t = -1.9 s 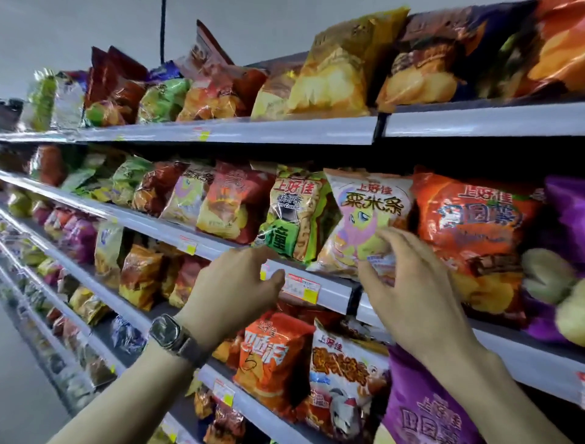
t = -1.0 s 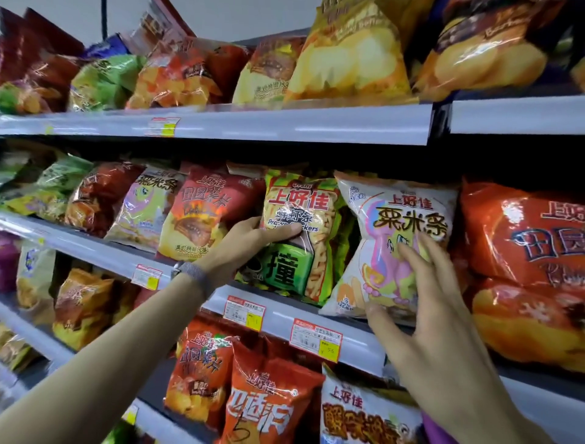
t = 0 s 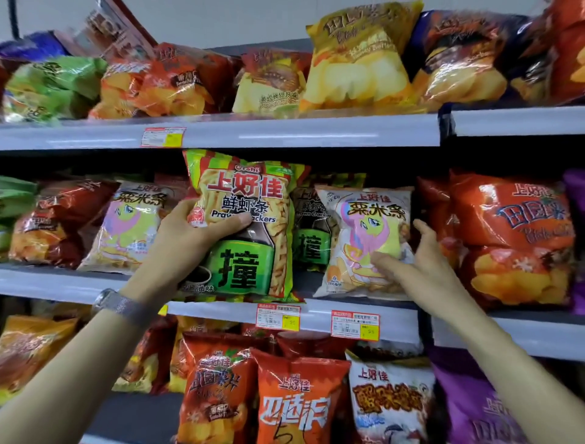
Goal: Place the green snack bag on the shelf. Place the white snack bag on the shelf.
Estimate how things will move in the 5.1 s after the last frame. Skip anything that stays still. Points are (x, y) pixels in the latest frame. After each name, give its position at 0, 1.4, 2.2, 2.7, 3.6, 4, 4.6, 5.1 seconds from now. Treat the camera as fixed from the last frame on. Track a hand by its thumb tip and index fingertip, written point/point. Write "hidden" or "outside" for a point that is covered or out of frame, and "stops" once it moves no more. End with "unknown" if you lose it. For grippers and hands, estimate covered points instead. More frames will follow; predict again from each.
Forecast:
green prawn cracker bag: (242, 226) (375, 236) (395, 235) stops
white pony corn stick bag with orange slices: (367, 243) (294, 230) stops
red and yellow steak chip bag: (209, 230) (209, 230) (209, 230) (209, 230) (209, 230) (209, 230) (199, 231) (177, 223)
left hand: (247, 214)/(223, 206) (389, 210)/(356, 210) (399, 225)/(373, 225) (377, 235)/(370, 236) (319, 285)/(313, 272) (162, 279)/(171, 257) (121, 222)/(111, 218) (125, 213)/(127, 235)
right hand: (366, 259)/(409, 221) (407, 232)/(431, 216) (419, 248)/(451, 212) (423, 253)/(443, 234) (362, 293)/(390, 257) (211, 287)/(237, 259) (168, 239)/(219, 235) (159, 244)/(216, 205)

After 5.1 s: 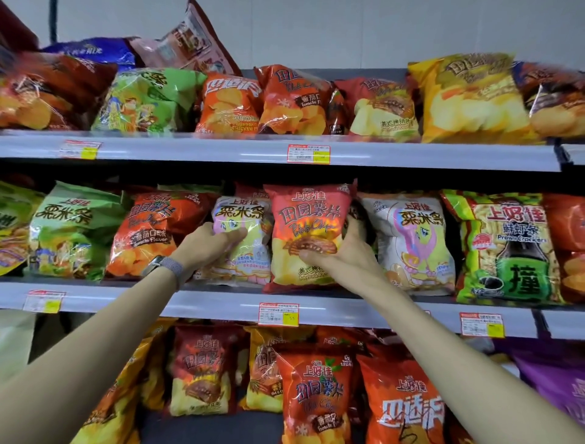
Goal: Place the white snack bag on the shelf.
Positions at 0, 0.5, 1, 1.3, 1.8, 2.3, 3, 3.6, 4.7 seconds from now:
red and yellow steak chip bag: (308, 235) (349, 228) (347, 240) (285, 234) (252, 237) (239, 236) stops
white pony corn stick bag with pink trim: (239, 238) (259, 236) (235, 229) (189, 243) (161, 252) (305, 240) (321, 239) (320, 239) (327, 241)
left hand: (249, 226)/(234, 247) (259, 229)/(247, 226) (231, 214)/(226, 216) (172, 226)/(170, 229) (135, 237)/(136, 234) (295, 223)/(281, 219) (327, 239)/(299, 229) (308, 266)/(304, 262) (72, 295)/(74, 276)
right hand: (300, 255)/(339, 218) (343, 240)/(390, 200) (348, 249)/(391, 207) (279, 244)/(323, 213) (248, 248)/(274, 232) (335, 228)/(335, 225) (340, 271)/(352, 248) (348, 287)/(348, 264) (157, 281)/(176, 260)

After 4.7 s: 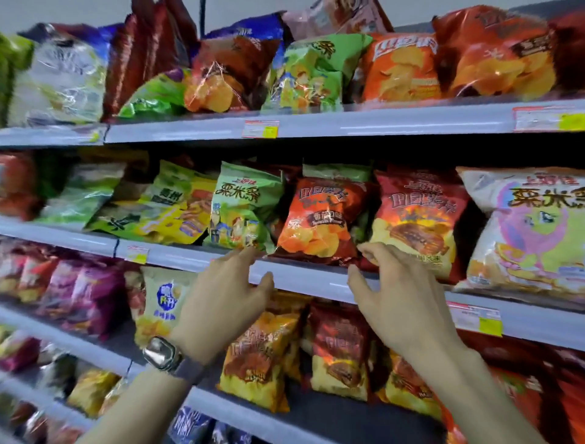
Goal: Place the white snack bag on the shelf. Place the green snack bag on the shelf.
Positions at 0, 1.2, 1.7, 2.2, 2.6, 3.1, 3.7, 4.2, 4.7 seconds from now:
light green corn stick bag: (243, 209) (239, 202) (240, 204) (171, 204) (166, 209) (262, 212) (337, 207) (336, 212) (331, 215)
red-orange tomato chip bag: (322, 220) (313, 206) (321, 212) (255, 198) (240, 204) stops
left hand: (272, 271)/(264, 251) (224, 196)/(220, 196) (212, 188)/(211, 191) (138, 192)/(140, 197) (128, 197)/(129, 200) (213, 200)/(214, 198) (304, 204)/(290, 185) (301, 235)/(294, 212) (280, 259)/(277, 231)
right hand: (352, 266)/(360, 245) (301, 212)/(345, 195) (310, 216)/(348, 201) (245, 207)/(288, 188) (221, 220)/(266, 202) (266, 220)/(276, 213) (328, 234)/(346, 215) (322, 250)/(337, 232) (319, 255)/(327, 236)

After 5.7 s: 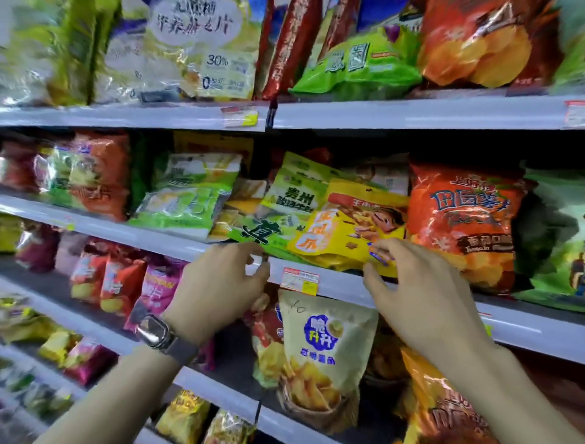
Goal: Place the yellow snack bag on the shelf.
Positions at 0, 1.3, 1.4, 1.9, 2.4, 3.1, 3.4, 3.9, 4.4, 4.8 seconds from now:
yellow chicken feet snack bags: (352, 227) (318, 210) (309, 206) (253, 211) (244, 210) (270, 203) (254, 198) (184, 183) (181, 192) (177, 192)
green and white chicken feet pack: (187, 194) (187, 194) (187, 194) (187, 194) (195, 195) (197, 186) (156, 196) (67, 205) (57, 205) (131, 201)
left hand: (267, 261)/(265, 250) (277, 210)/(283, 212) (267, 210)/(275, 212) (189, 196)/(193, 209) (172, 194)/(150, 199) (171, 177)/(167, 188) (120, 196)/(130, 201) (23, 208)/(29, 210) (15, 212)/(24, 217) (85, 202)/(88, 203)
right hand: (365, 268)/(372, 250) (346, 221)/(362, 213) (330, 215)/(328, 215) (258, 218)/(266, 213) (247, 220)/(261, 207) (270, 216)/(289, 204) (254, 209)/(272, 198) (192, 191)/(205, 179) (183, 204)/(203, 197) (176, 197)/(188, 194)

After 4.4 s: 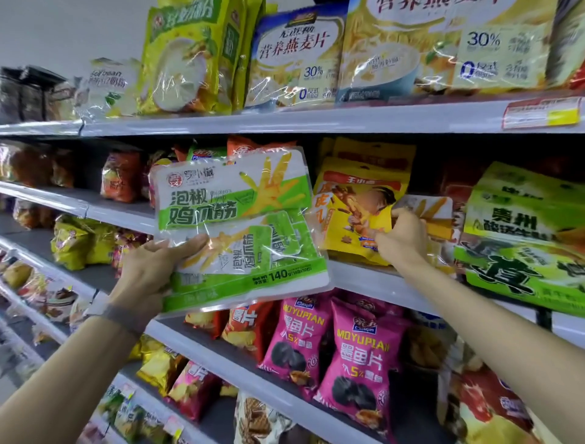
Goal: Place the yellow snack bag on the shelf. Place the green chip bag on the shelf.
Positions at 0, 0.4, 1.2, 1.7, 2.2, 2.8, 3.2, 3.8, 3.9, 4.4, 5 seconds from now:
yellow chicken feet snack bags: (358, 211) (353, 212) (344, 216) stops
green and white chicken feet pack: (238, 229) (313, 223) (496, 223) (563, 237) (573, 241) outside outside outside outside outside hidden
orange Qinqin chip bag: (254, 146) (254, 146) (254, 146) (254, 146) (254, 146) (254, 146) (254, 146) (254, 146) (254, 146) (254, 146) (242, 185)
left hand: (209, 239)/(196, 242) (276, 226)/(265, 225) (440, 223)/(442, 221) (507, 236)/(490, 220) (494, 278)/(488, 258) (509, 298)/(502, 258) (521, 298)/(512, 269) (511, 295)/(505, 267) (499, 304)/(487, 276) (311, 305)/(303, 279) (186, 209)/(165, 181)
right hand: (364, 226)/(384, 218) (387, 220)/(389, 215) outside outside outside outside outside outside (569, 329)/(555, 314) (355, 303)/(354, 279) (237, 211)/(275, 183)

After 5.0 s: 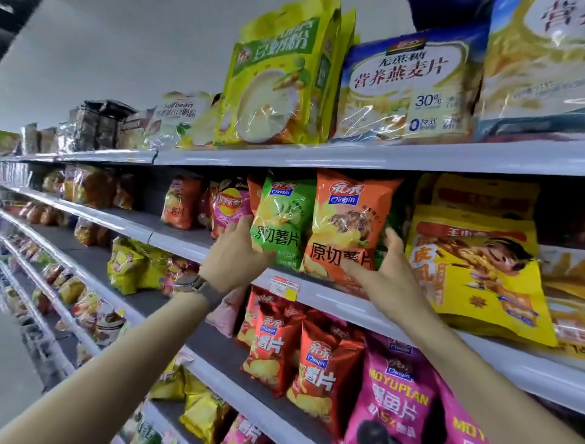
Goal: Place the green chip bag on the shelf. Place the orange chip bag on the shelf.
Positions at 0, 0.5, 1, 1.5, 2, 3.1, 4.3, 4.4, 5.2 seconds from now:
green Qinqin chip bag: (283, 222) (279, 219) (237, 220) (182, 227) (254, 234) (337, 226) (324, 223) (324, 222) (270, 214)
orange Qinqin chip bag: (347, 229) (351, 230) (328, 224) (285, 220) (278, 217) stops
left hand: (275, 252)/(250, 217) (294, 233)/(252, 207) (241, 229)/(219, 206) (188, 241)/(168, 217) (256, 251)/(235, 215) (321, 255)/(316, 223) (307, 262)/(310, 240) (304, 266)/(310, 243) (219, 253)/(234, 244)
right hand: (342, 260)/(381, 226) (318, 240)/(358, 233) (306, 224)/(338, 221) (263, 222)/(305, 226) (290, 228)/(293, 229) (353, 230)/(368, 225) (331, 261)/(356, 255) (334, 255)/(362, 254) (229, 247)/(250, 244)

